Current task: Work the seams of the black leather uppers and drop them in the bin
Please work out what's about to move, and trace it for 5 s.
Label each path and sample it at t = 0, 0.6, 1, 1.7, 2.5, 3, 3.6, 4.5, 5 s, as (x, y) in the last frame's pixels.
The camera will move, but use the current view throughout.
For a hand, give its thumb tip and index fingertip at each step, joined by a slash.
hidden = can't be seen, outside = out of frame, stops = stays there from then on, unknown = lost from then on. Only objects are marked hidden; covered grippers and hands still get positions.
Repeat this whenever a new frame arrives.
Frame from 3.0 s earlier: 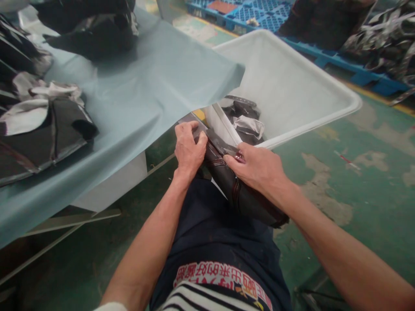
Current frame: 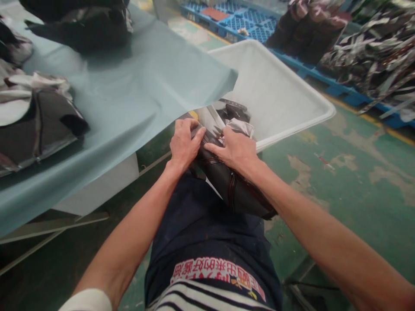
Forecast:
small thread snips: (220, 138) (231, 145) (231, 146) (233, 148) (233, 147) (232, 147) (233, 149) stops
left hand: (202, 130)/(199, 127) (210, 145)/(200, 129) (203, 134)/(201, 130) (215, 151)/(214, 144) (219, 162)/(217, 145) (220, 164)/(220, 148) stops
right hand: (207, 145)/(220, 141) (216, 150)/(226, 150) (217, 150)/(227, 150) (218, 149)/(227, 151) (223, 156)/(225, 150) (223, 156)/(223, 148) (222, 157)/(223, 148) (220, 156)/(225, 156) (221, 153)/(229, 156)

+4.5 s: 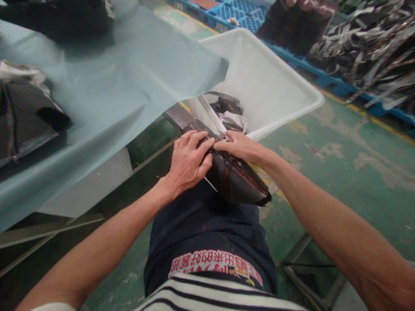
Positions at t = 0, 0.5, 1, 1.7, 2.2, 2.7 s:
small thread snips: (226, 137) (228, 139) (235, 144) (234, 144) (232, 144) (229, 140)
left hand: (210, 155)/(215, 141) (212, 157)/(215, 139) (221, 170)/(217, 144) (222, 156)/(219, 144) stops
right hand: (213, 146)/(218, 146) (213, 143)/(222, 145) (226, 149)/(228, 152) (224, 149)/(227, 156) (224, 147)/(228, 153) (227, 144)/(230, 148)

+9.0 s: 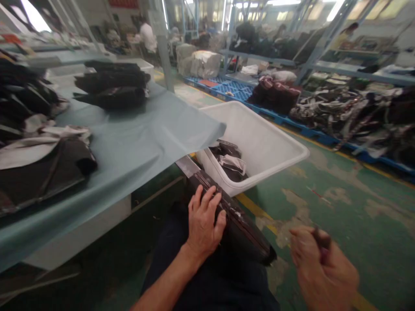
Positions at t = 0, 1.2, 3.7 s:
black leather upper: (230, 218) (220, 209) (229, 167)
small thread snips: (321, 239) (268, 235) hidden
left hand: (218, 211)/(220, 195) (266, 198)/(255, 181) unknown
right hand: (279, 234)/(278, 234) (248, 238)/(256, 234) unknown

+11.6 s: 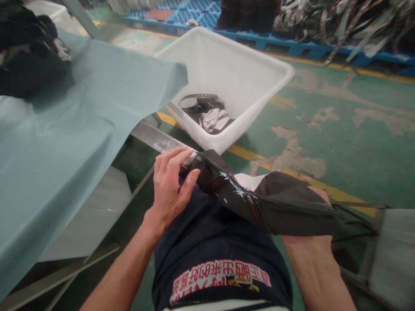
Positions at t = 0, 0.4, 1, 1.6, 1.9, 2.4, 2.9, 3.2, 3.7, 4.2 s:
black leather upper: (256, 197) (249, 192) (185, 162) (182, 159) (181, 160) (173, 163) (172, 159) (176, 157) stops
small thread snips: hidden (340, 205) (235, 182) (236, 184) (234, 171) (220, 159) (202, 150) (204, 147) (207, 147) (208, 150)
left hand: (196, 172)/(195, 158) (201, 161)/(203, 160) (149, 138)/(152, 136) (142, 140)/(152, 131) (141, 144)/(146, 126) (171, 175)/(171, 169) (184, 158)/(177, 164) (191, 159)/(173, 164) (190, 161)/(173, 165) (197, 162)/(173, 165)
right hand: (304, 186)/(303, 188) (302, 194)/(306, 191) (227, 188)/(229, 178) (224, 185)/(230, 176) (219, 175)/(223, 170) (202, 162)/(211, 159) (189, 173)/(201, 162) (192, 171)/(201, 161) (196, 165)/(203, 161) (198, 166)/(202, 164)

